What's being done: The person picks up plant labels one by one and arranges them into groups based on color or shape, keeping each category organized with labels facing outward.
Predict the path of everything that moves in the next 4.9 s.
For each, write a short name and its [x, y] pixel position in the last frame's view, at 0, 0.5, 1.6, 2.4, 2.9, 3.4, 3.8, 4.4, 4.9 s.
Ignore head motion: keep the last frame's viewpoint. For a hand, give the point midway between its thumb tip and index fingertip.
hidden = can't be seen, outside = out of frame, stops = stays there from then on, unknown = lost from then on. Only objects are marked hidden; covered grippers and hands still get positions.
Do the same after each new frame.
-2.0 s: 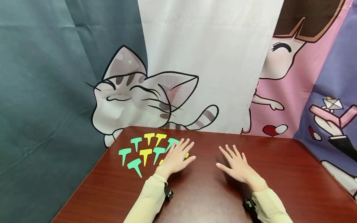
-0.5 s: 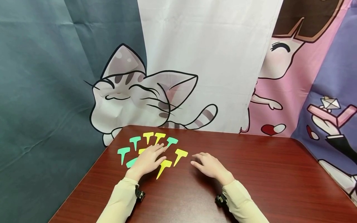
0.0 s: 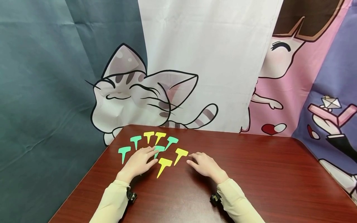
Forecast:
left hand: [157, 157] [149, 160] [134, 170] [131, 175] stops
right hand: [188, 160] [185, 160] [180, 162] [178, 158] [178, 157] [178, 156] [179, 157] [181, 157] [183, 156]

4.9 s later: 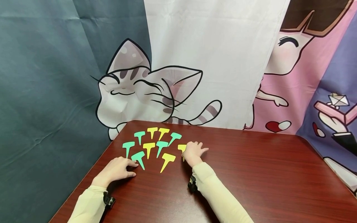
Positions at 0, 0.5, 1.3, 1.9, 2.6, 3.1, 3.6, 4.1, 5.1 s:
yellow T-shaped plant label: [182, 148] [182, 149] [182, 146] [183, 147] [183, 146] [190, 145] [200, 144] [209, 143] [224, 143]
right hand: [186, 152] [187, 152] [186, 154] [187, 154] [185, 158] [192, 156] [202, 154] [212, 153] [230, 154]

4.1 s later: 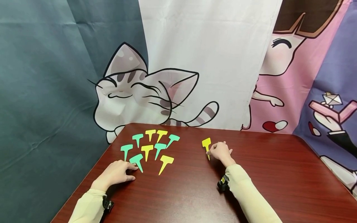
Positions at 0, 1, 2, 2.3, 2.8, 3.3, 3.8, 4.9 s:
yellow T-shaped plant label: [206, 144] [222, 143] [239, 145] [244, 146] [250, 147] [256, 148] [258, 149] [259, 152]
right hand: [210, 154] [227, 154] [243, 157] [248, 158] [255, 158] [259, 159] [261, 158] [264, 160]

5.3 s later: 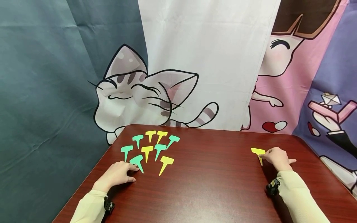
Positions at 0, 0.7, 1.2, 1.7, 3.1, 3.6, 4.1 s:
left hand: [136, 176] [135, 176] [135, 176] [136, 176] [138, 174] [146, 171] [153, 170]

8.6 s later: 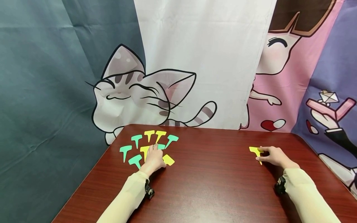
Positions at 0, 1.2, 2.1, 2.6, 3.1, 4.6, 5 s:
yellow T-shaped plant label: [167, 161] [168, 161] [168, 160] [168, 160] [169, 161] [184, 155] [190, 153]
left hand: [162, 165] [162, 166] [161, 166] [161, 167] [162, 167] [180, 162] [186, 160]

